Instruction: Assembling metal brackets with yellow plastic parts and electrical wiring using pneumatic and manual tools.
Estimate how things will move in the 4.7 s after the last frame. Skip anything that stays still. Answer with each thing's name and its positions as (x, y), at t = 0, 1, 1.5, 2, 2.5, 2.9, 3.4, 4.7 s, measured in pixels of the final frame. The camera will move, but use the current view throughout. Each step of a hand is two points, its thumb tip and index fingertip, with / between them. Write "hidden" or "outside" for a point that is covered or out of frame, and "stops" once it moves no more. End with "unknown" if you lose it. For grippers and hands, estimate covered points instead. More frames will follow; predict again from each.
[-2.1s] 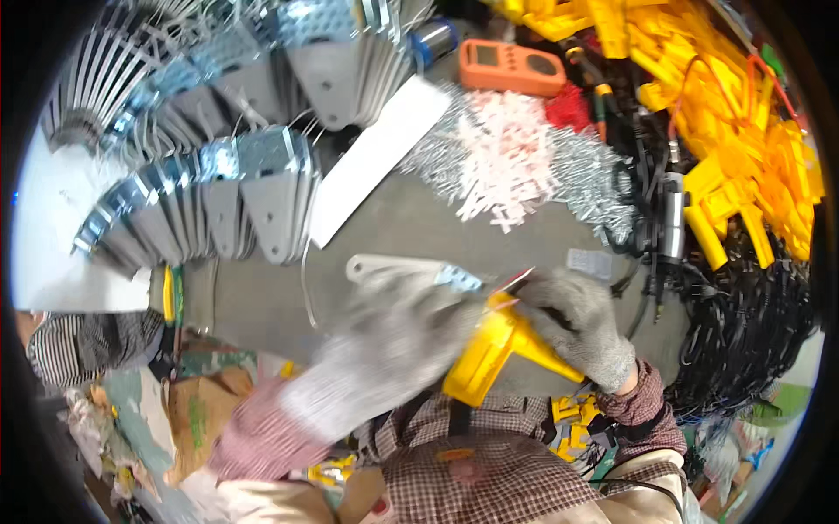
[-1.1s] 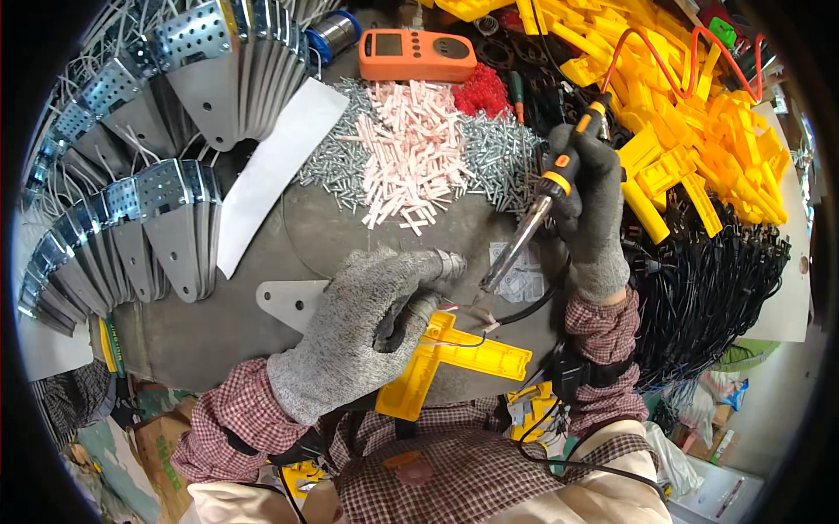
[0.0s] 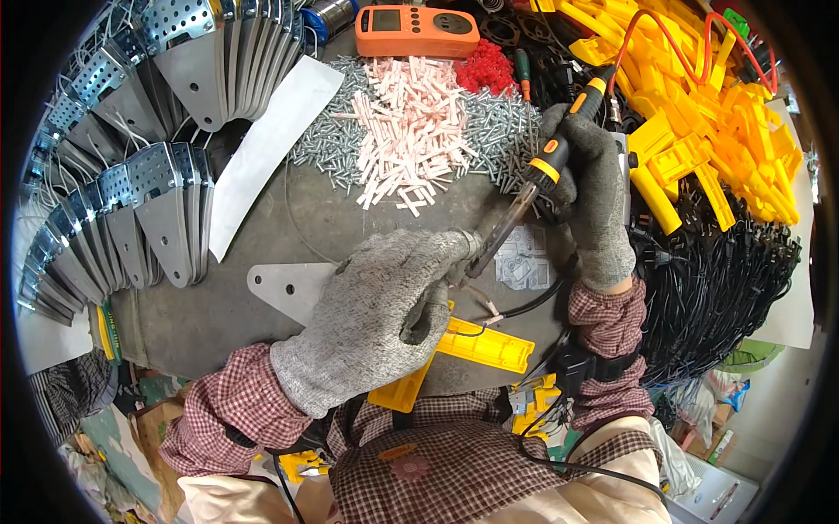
black and yellow soldering iron: (544, 170) (537, 203) (530, 201) (637, 153) (545, 14) (517, 31) (508, 28) (508, 28)
thin solder wire: (291, 216) (298, 236) (301, 234) (279, 239) (258, 243) stops
left hand: (423, 284)/(462, 244) (418, 338)/(450, 294) (421, 341)/(462, 290) (228, 365)/(239, 343) (505, 335)/(515, 294) (538, 310)/(540, 289) (505, 327)/(518, 305) (400, 350)/(423, 331)
right hand: (572, 118)/(546, 130) (557, 129)/(528, 146) (549, 138)/(524, 149) (671, 132)/(648, 118) (523, 13)/(538, 8) (516, 33)/(515, 10) (569, 215)/(553, 177) (464, 244)/(470, 240)

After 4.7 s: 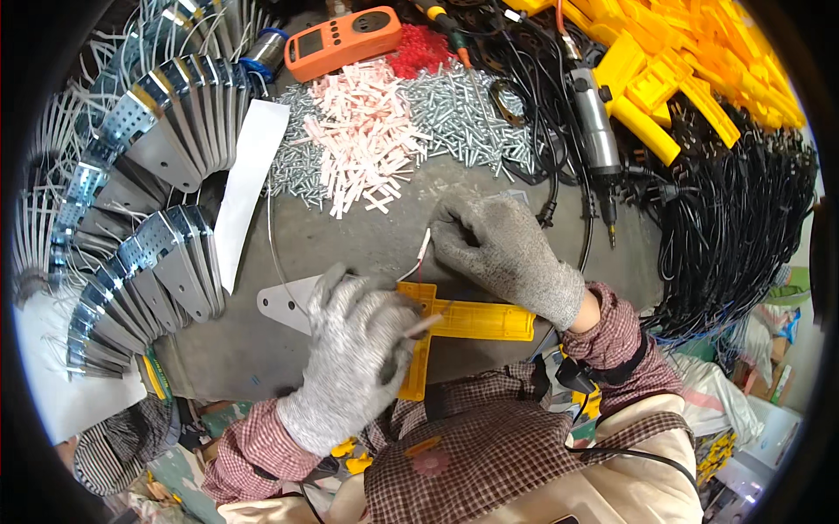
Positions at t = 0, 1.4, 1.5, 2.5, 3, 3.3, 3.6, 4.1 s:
metal plate with perforated bracket: (294, 301) (294, 301) (294, 301) hidden hidden (275, 334) (298, 336) (298, 336)
yellow housing base half: (439, 320) (419, 272) (418, 272) (403, 341) (403, 341) (406, 292) (393, 288) (367, 289)
green and orange screwdriver: (464, 58) (454, 240) (454, 239) (456, 142) (456, 101) stops
black power cord: (586, 242) (586, 242) (586, 242) (512, 236) (473, 233) (462, 268) (460, 271) (574, 242)
left hand: (399, 343)/(414, 321) (438, 338)/(408, 300) (438, 337)/(408, 300) (474, 209)/(466, 48) (427, 253)/(404, 221) (395, 324)/(391, 298) (401, 332)/(398, 309) (396, 345)/(390, 305)
right hand: (443, 228)/(450, 222) (430, 270)/(425, 243) (430, 273)/(425, 245) (431, 224)/(416, 185) (536, 239)/(525, 211) (519, 259)/(502, 238) (511, 260)/(485, 233) (410, 292)/(379, 269)

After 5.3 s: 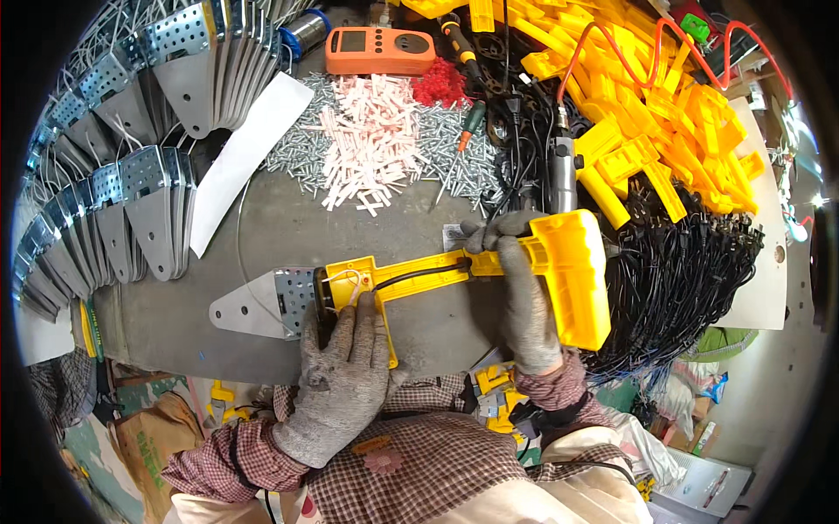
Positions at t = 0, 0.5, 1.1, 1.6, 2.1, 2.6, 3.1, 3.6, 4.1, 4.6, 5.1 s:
yellow housing cover half: (564, 265) (363, 306) (360, 299) stops
black power cord: (426, 271) (534, 280) stops
left hand: (400, 372)/(373, 310) (364, 409)/(372, 368) (326, 218)/(305, 178) (278, 165)/(274, 159) (275, 183)/(279, 167) (342, 397)/(367, 374) (287, 161)/(276, 137) (309, 192)/(316, 178) (428, 288)/(439, 258) (422, 292)/(429, 256) (300, 204)/(312, 184)
right hand: (509, 245)/(511, 227) (398, 301)/(387, 261) (369, 204)/(371, 193) (306, 138)/(312, 128) (356, 238)/(351, 224) (398, 385)/(404, 366) (303, 142)/(303, 131) (433, 231)/(413, 204) (448, 305)/(447, 285) (444, 299)/(444, 282) (440, 299)/(445, 286)

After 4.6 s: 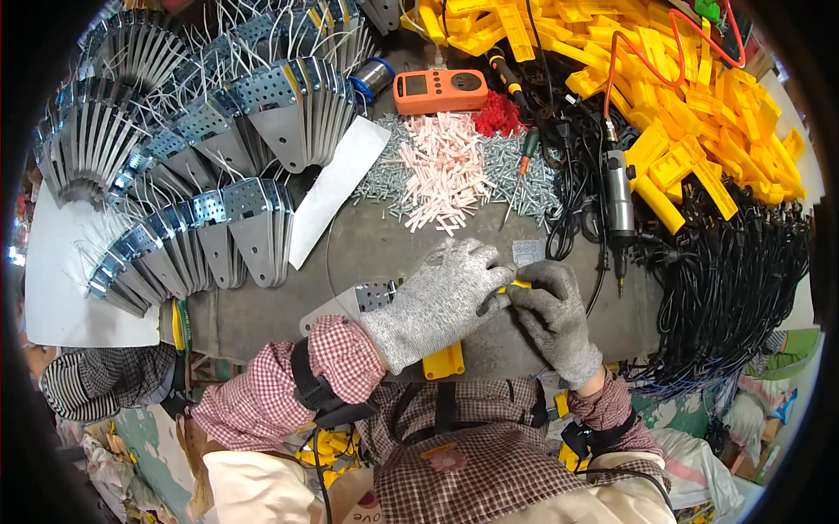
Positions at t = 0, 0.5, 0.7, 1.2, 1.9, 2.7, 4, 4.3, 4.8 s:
yellow housing cover half: (443, 360) (439, 307) (442, 309) (446, 313) (439, 348) (445, 363) stops
silver pneumatic screwdriver: (619, 198) (619, 198) (619, 198) (619, 198) (619, 198) (655, 234) (617, 255) (618, 261) (643, 264)
left hand: (496, 301)/(502, 269) (389, 227)/(398, 210) (423, 279)/(437, 262) (492, 264)/(511, 252) (497, 299)/(519, 273) (498, 306)/(511, 258) (505, 313)/(508, 269) (513, 310)/(508, 272) (511, 312)/(504, 276)
right hand: (516, 307)/(515, 291) (513, 308)/(516, 295) (513, 310)/(518, 295) (513, 312)/(518, 298) (522, 311)/(523, 297) (715, 252)/(703, 142) (645, 289)/(612, 234) (636, 305)/(597, 223) (649, 287)/(629, 214)

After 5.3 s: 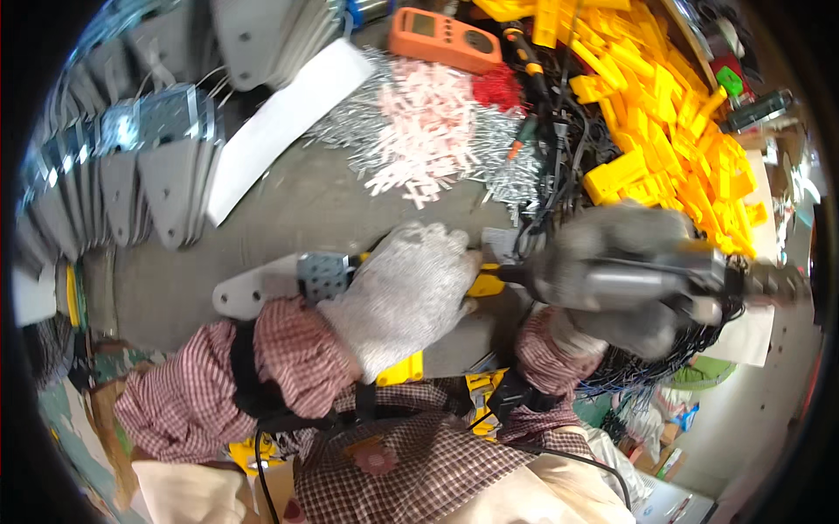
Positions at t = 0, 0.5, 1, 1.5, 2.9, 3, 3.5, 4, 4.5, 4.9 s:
metal plate with perforated bracket: (292, 280) (292, 280) (292, 280) (292, 280) (359, 401) (449, 390) (517, 355) stops
yellow housing cover half: (402, 367) (402, 367) (402, 367) (402, 301) (405, 303) (360, 285) (365, 320) stops
silver pneumatic screwdriver: (629, 279) outside (574, 511) (626, 346) (598, 277) stops
black power cord: (527, 236) (527, 236) (527, 236) hidden (596, 332) outside (207, 184) stops
left hand: (466, 305)/(467, 268) (474, 298)/(464, 265) (477, 296)/(467, 267) (396, 298)/(389, 232) (476, 240)/(438, 227) (319, 186)/(333, 217) (426, 188)/(441, 173) (434, 187)/(446, 160) (425, 225)/(442, 205) (437, 224)/(438, 208)
right hand: (675, 335)/(641, 294) outside outside (578, 410)/(510, 244) (708, 156)/(710, 134) (630, 175)/(647, 124) (534, 204)/(541, 190) (533, 162)/(537, 152) (531, 159)/(532, 138) (491, 341)/(495, 323)

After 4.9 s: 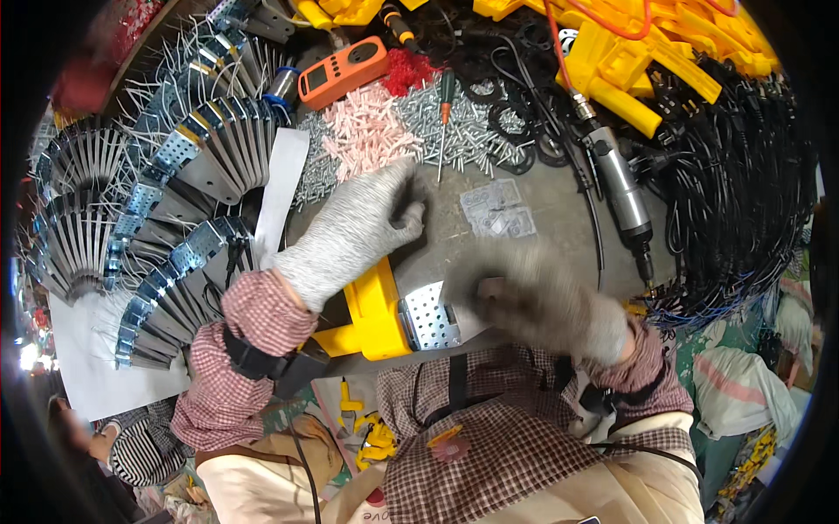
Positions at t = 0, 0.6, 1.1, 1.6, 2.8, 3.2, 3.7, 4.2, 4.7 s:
metal plate with perforated bracket: (433, 314) (448, 294) (440, 298) (450, 287) (405, 255) (401, 255) (402, 254) (406, 254) (408, 263)
yellow housing cover half: (372, 318) (368, 332) (367, 330) (395, 329) (389, 300) (390, 311) (391, 312) (398, 315) (386, 299)
silver pneumatic screwdriver: (619, 186) (619, 186) (619, 186) (619, 186) (550, 190) (521, 220) (519, 221) (512, 225) (501, 200)
left hand: (411, 216)/(408, 203) (419, 307)/(423, 293) (417, 313)/(416, 292) (426, 349)/(417, 291) (416, 302)/(388, 269) (413, 308)/(390, 271) (412, 314)/(392, 273) (428, 314)/(394, 273) (397, 286)/(390, 264)
right hand: (463, 305)/(454, 287) (456, 351)/(441, 335) (449, 339)/(432, 322) (439, 339)/(438, 323) (583, 171)/(558, 126) (550, 180)/(539, 155) (547, 181)/(535, 157) (536, 188)/(519, 170) (531, 159)/(515, 132)

